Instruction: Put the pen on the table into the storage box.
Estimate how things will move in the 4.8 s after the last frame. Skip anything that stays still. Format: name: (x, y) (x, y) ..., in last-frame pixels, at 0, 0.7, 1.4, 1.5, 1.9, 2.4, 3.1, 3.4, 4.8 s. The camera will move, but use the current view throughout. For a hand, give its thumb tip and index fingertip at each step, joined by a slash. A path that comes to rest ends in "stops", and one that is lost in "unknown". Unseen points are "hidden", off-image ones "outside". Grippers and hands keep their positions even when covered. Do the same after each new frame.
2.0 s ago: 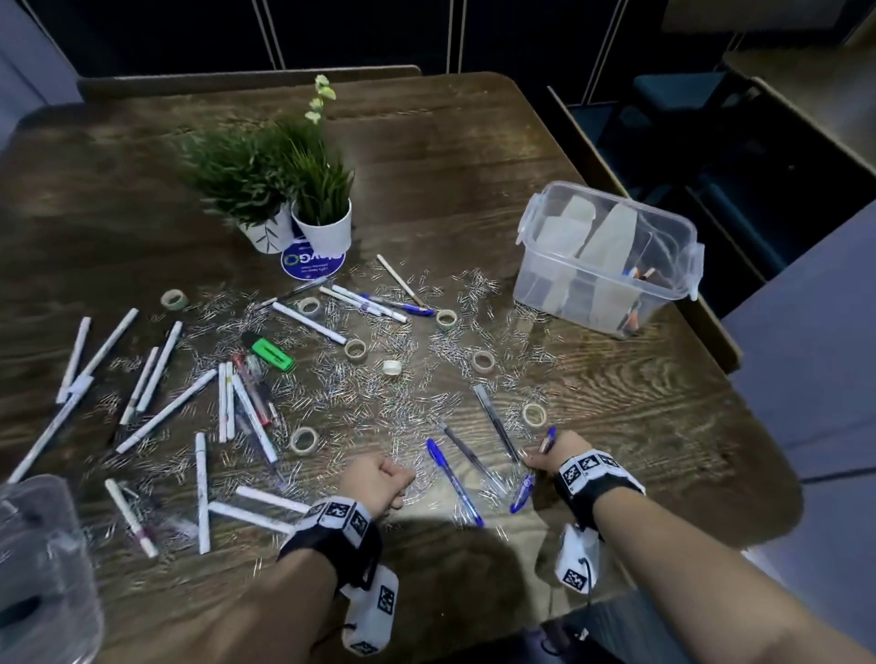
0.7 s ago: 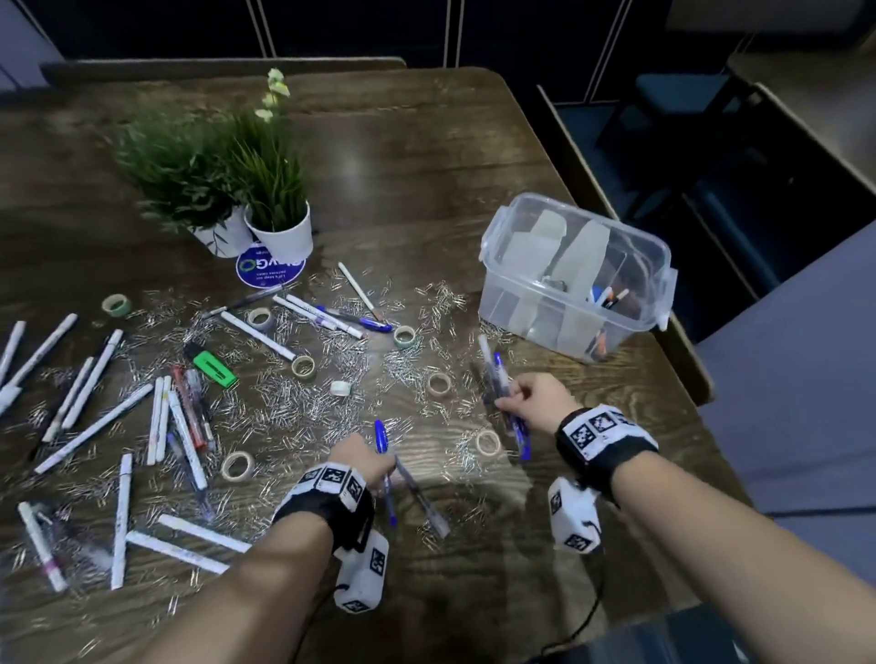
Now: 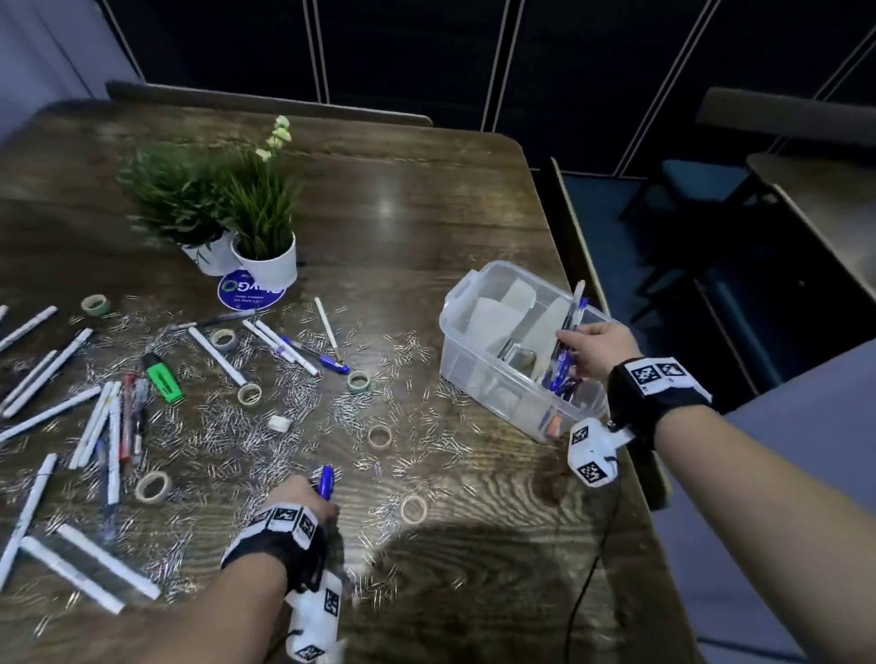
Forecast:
blue ballpoint pen: (324, 490) (335, 447) (440, 378) (432, 370) (430, 379) (463, 362) hidden hidden hidden
gray translucent pen: (328, 518) (335, 477) (461, 400) (482, 379) (516, 344) hidden hidden hidden hidden
left hand: (332, 513)/(317, 512) (340, 437)/(329, 432) (442, 370)/(426, 367) (435, 362)/(422, 361) (432, 365)/(420, 365) (458, 356)/(452, 350) (296, 419)/(294, 420) (200, 421)/(189, 431) (232, 372)/(224, 388)
right hand: (556, 336)/(568, 338) (517, 322)/(526, 319) (442, 425)/(442, 420) (463, 399)/(459, 396) (514, 316)/(530, 333) (458, 400)/(459, 392) (462, 332)/(475, 328) (336, 354)/(352, 349) (295, 363)/(302, 365)

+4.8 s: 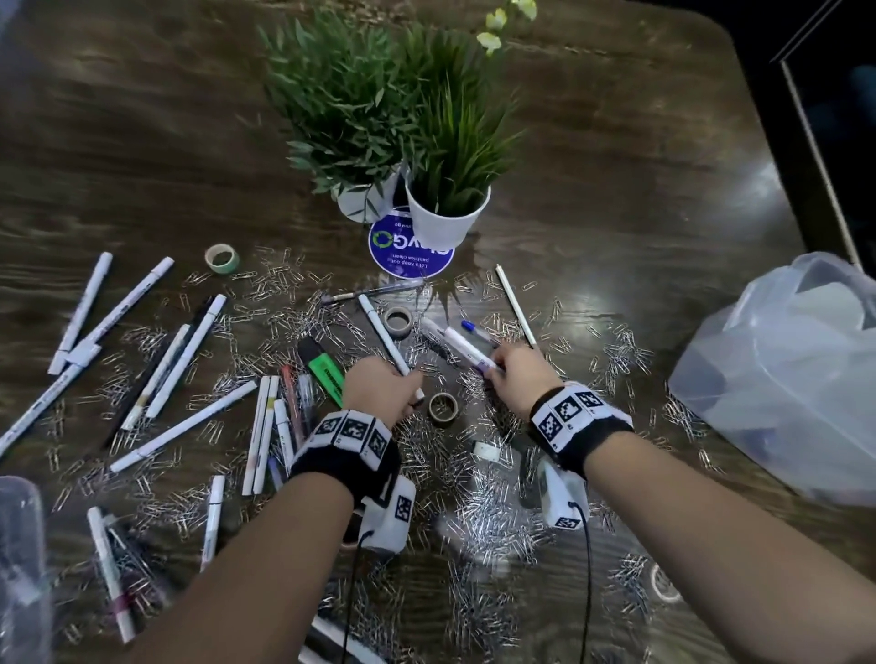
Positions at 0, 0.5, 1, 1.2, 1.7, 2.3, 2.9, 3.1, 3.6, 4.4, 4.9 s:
white marker: (389, 344) (376, 337) (407, 353) (478, 380) (823, 448) (859, 458) outside outside outside hidden hidden
bunch of white markers: (463, 348) (520, 300) (563, 332) (658, 364) outside outside outside hidden hidden hidden hidden
thin white pen: (516, 307) (508, 297) (549, 324) (642, 344) outside hidden hidden hidden hidden hidden hidden
left hand: (414, 373)/(410, 397) (394, 372)/(385, 386) (422, 407)/(417, 414) (491, 444)/(483, 451) (810, 518)/(803, 527) (856, 532)/(848, 537) (875, 542)/(868, 548) outside outside (279, 508)/(268, 507) (258, 462)/(240, 449)
right hand: (489, 364)/(492, 364) (518, 329)/(530, 334) (559, 357)/(558, 360) (641, 383)/(637, 387) outside outside outside outside outside (511, 440)/(522, 440) (298, 453)/(327, 447)

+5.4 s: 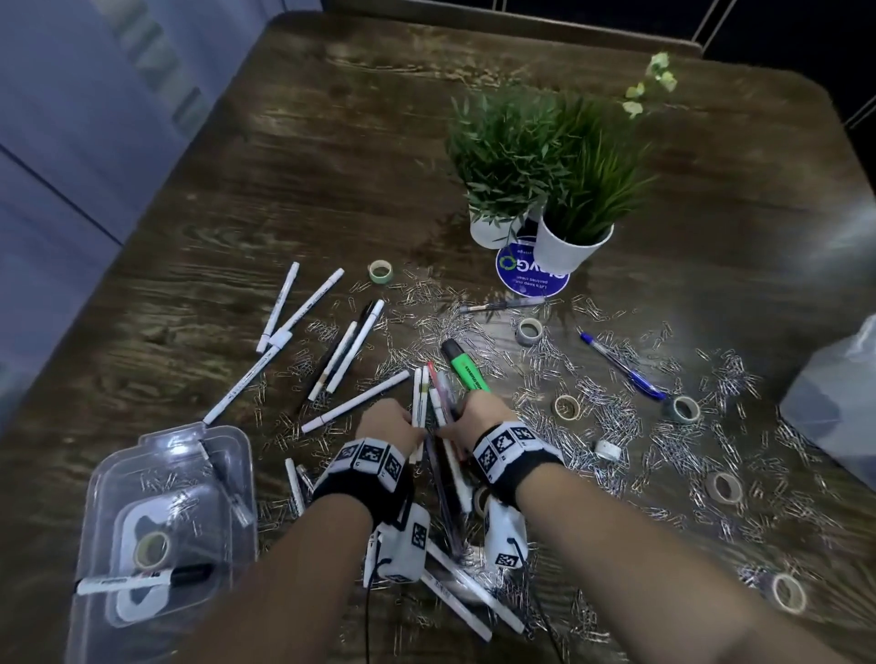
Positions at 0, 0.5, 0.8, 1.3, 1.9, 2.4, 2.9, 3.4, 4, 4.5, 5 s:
white marker: (450, 449) (450, 449) (450, 449) (482, 456) (506, 441) (799, 517) outside outside outside outside hidden
white marker with yellow band: (423, 404) (431, 394) (432, 385) (465, 410) (493, 407) (757, 462) outside outside outside outside outside
slim white marker: (416, 404) (425, 401) (423, 387) (459, 412) (483, 410) (740, 473) outside outside outside outside outside
red and gray pen bunch: (443, 397) (477, 401) (509, 408) (592, 431) (644, 431) outside outside outside hidden hidden hidden
left hand: (424, 431)/(408, 433) (429, 432)/(414, 436) (425, 418)/(410, 426) (491, 442)/(461, 450) (507, 437)/(488, 445) (757, 491)/(756, 510) outside outside outside outside outside
right hand: (438, 428)/(459, 424) (472, 430)/(480, 431) (500, 430)/(497, 421) (580, 448)/(582, 446) (630, 452)/(629, 448) outside outside outside outside outside outside

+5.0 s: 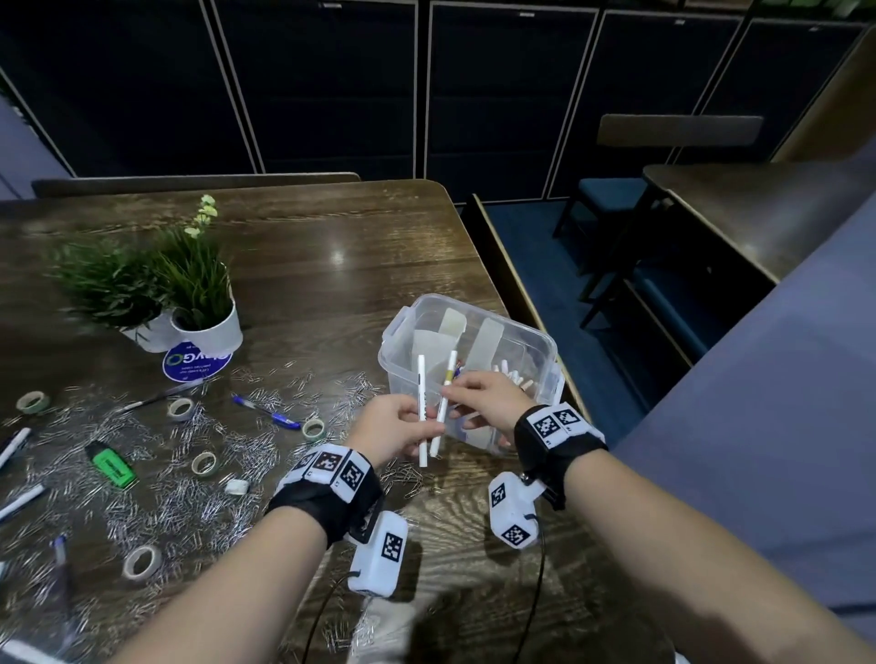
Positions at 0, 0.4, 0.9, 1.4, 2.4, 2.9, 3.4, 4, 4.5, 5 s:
white marker with yellow band: (443, 404) (527, 358) hidden hidden hidden hidden hidden hidden hidden hidden
slim white marker: (423, 409) (414, 407) (466, 379) hidden hidden hidden hidden hidden hidden hidden
green highlighter: (109, 463) (109, 463) (109, 463) (109, 463) (116, 455) (121, 458) (13, 478) outside (64, 439) (306, 463)
blue ballpoint pen: (267, 412) (267, 412) (267, 412) (267, 412) (253, 407) (214, 387) (153, 375) (143, 383) (245, 353) (526, 368)
clear pen with dark refill: (155, 398) (155, 398) (155, 398) (155, 398) (155, 398) (155, 398) (155, 398) (140, 388) (238, 357) (518, 369)
white marker: (19, 502) (19, 502) (19, 502) (19, 502) (19, 502) (19, 502) (13, 496) (4, 487) (88, 455) (319, 458)
left hand: (442, 429)/(435, 419) (430, 426)/(416, 413) (454, 425)/(439, 414) (332, 448)/(322, 453) (127, 452)/(92, 450) (134, 445)/(123, 438) (34, 478)/(17, 471) (0, 484)/outside (89, 437)/(84, 439) (336, 440)/(328, 437)
right hand: (442, 387)/(443, 395) (520, 344)/(525, 353) (460, 370)/(463, 385) (448, 348)/(456, 350) (252, 421)/(267, 408) (221, 394)/(223, 390) (161, 379)/(166, 373) (153, 388)/(160, 385) (240, 367)/(242, 358) (512, 368)/(519, 376)

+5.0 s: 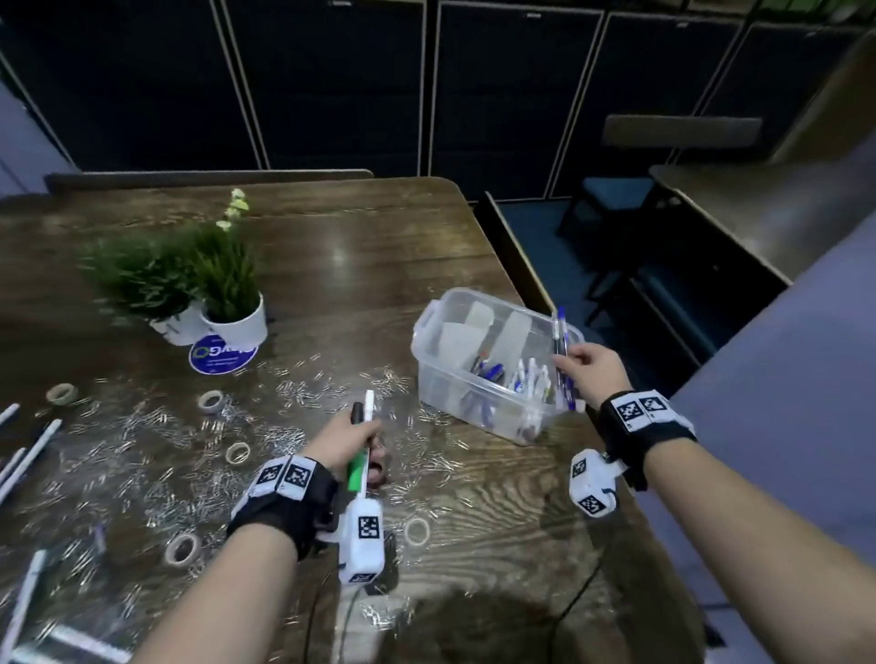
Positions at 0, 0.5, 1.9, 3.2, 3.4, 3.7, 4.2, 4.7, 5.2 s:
green highlighter: (357, 449) (401, 437) (399, 412) hidden hidden (553, 401) stops
blue ballpoint pen: (564, 359) (548, 343) hidden hidden hidden hidden hidden hidden hidden
clear pen with dark refill: (557, 359) (534, 345) hidden hidden hidden hidden hidden hidden hidden
white marker: (365, 445) (412, 439) (535, 342) hidden hidden hidden hidden hidden hidden
pair of white markers: (82, 648) (82, 648) (82, 648) (82, 648) (82, 648) (82, 648) (82, 648) (74, 654) (106, 632)
left hand: (382, 427)/(375, 424) (420, 420)/(417, 415) (419, 390)/(417, 387) (355, 437)/(357, 434) (264, 482)/(265, 476) (74, 587)/(63, 595) outside outside outside
right hand: (550, 359)/(558, 366) (526, 343)/(537, 358) (523, 359)/(526, 361) (492, 359)/(503, 348) (402, 390)/(411, 388) (235, 493)/(258, 481) outside/(101, 634) outside/(107, 654) (106, 658)/(128, 640)

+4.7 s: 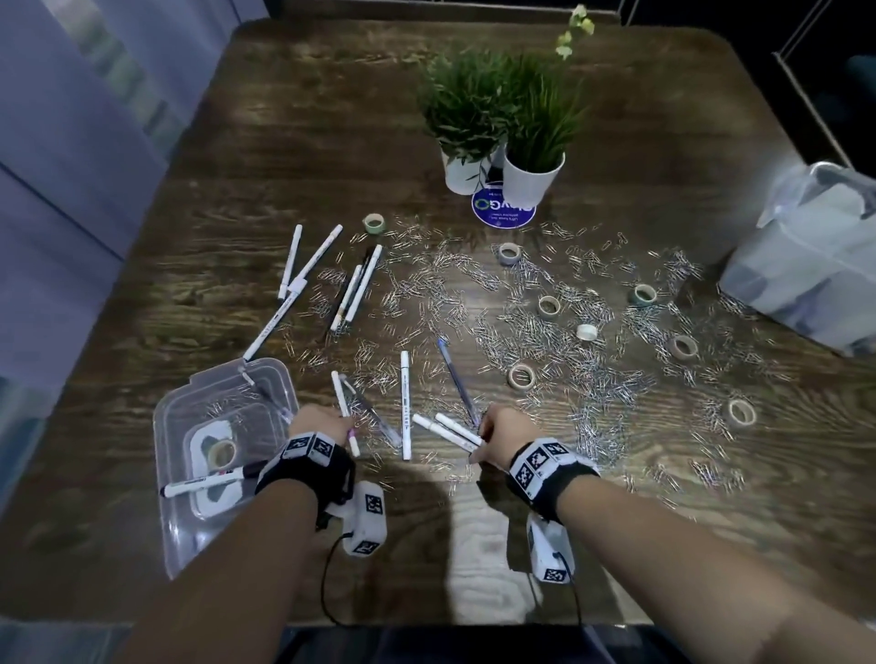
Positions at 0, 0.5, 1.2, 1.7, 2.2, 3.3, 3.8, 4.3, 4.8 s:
pair of white markers: (454, 434) (474, 425) (537, 381) (569, 382) (676, 330) outside outside stops
white marker with pink band: (345, 413) (350, 405) (396, 381) (413, 377) (478, 317) (845, 255) (875, 249) outside (873, 243)
white marker: (405, 405) (405, 405) (408, 404) (416, 396) (479, 332) (822, 274) (851, 270) outside outside
left hand: (350, 421)/(344, 437) (370, 398)/(347, 427) (403, 395)/(401, 412) (428, 393)/(407, 404) (491, 322)/(478, 330) (875, 259)/(846, 255) outside outside outside
right hand: (470, 460)/(485, 440) (482, 443)/(490, 435) (526, 388)/(533, 388) (558, 389)/(573, 393) (658, 337)/(664, 337) outside outside outside outside

